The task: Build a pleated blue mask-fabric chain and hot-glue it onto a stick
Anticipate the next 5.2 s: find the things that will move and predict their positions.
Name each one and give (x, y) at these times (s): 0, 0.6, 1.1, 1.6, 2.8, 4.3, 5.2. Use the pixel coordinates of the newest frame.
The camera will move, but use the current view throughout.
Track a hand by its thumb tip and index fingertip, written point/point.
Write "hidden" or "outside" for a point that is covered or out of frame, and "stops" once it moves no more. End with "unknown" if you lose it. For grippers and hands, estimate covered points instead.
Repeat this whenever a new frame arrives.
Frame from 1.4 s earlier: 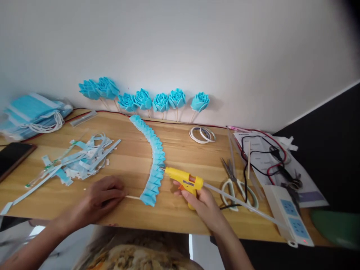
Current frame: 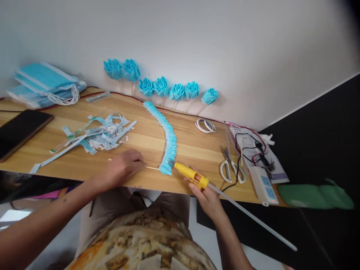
yellow hot glue gun: (191, 175) (185, 178) (189, 178) (185, 178) (185, 175) (189, 168) (189, 168)
right hand: (189, 183)/(185, 169) (186, 185)/(182, 178) (187, 186)/(186, 169) (184, 186)/(181, 175) (184, 181)/(181, 183) (187, 173)/(183, 172) (187, 173)/(184, 169)

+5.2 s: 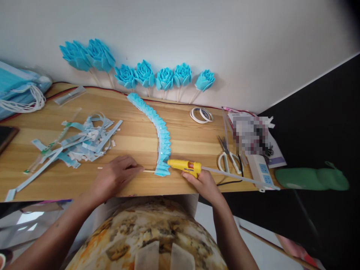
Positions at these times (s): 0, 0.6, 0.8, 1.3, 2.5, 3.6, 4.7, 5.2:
left hand: (138, 174)/(143, 171) (139, 167)/(143, 168) (139, 166)/(142, 167) stops

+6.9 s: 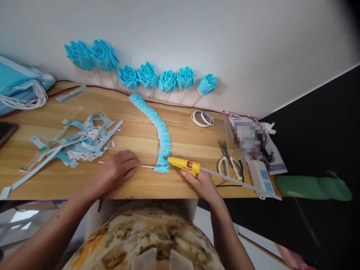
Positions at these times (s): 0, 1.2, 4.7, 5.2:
yellow hot glue gun: (185, 165) (187, 167) (199, 167) (192, 173)
right hand: (182, 171)/(181, 169) (184, 173)/(181, 173) (200, 169)/(195, 168) (187, 184)/(183, 176)

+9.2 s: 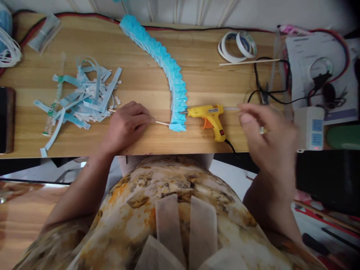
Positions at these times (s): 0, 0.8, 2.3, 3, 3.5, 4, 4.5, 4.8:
yellow hot glue gun: (209, 116) (226, 103) (206, 121) (206, 114) (213, 112) stops
right hand: (242, 120)/(237, 112) (223, 122)/(233, 107) (204, 132)/(200, 131) (203, 126)/(198, 125) (208, 123)/(200, 122) stops

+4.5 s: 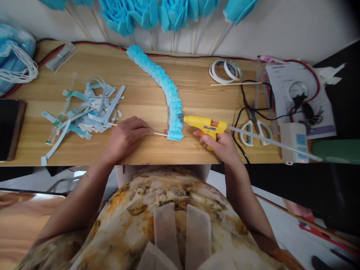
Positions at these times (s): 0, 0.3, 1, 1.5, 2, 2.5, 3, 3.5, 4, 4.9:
yellow hot glue gun: (206, 125) (207, 125) (207, 125) (206, 125) (206, 125) (206, 127) (202, 126) (197, 128) stops
pleated blue mask-fabric chain: (168, 86) (168, 86) (168, 86) (168, 87) (168, 87) (165, 92) stops
left hand: (145, 132)/(155, 132) (147, 133)/(154, 133) (142, 132)/(150, 134) (141, 128)/(149, 130) (144, 129)/(150, 126) (140, 130)/(147, 131) stops
right hand: (201, 135)/(195, 134) (201, 136)/(195, 134) (201, 136)/(195, 134) (201, 136)/(195, 134) (201, 136)/(195, 134) (200, 138)/(194, 136) (198, 136)/(192, 134) (194, 137)/(191, 136) stops

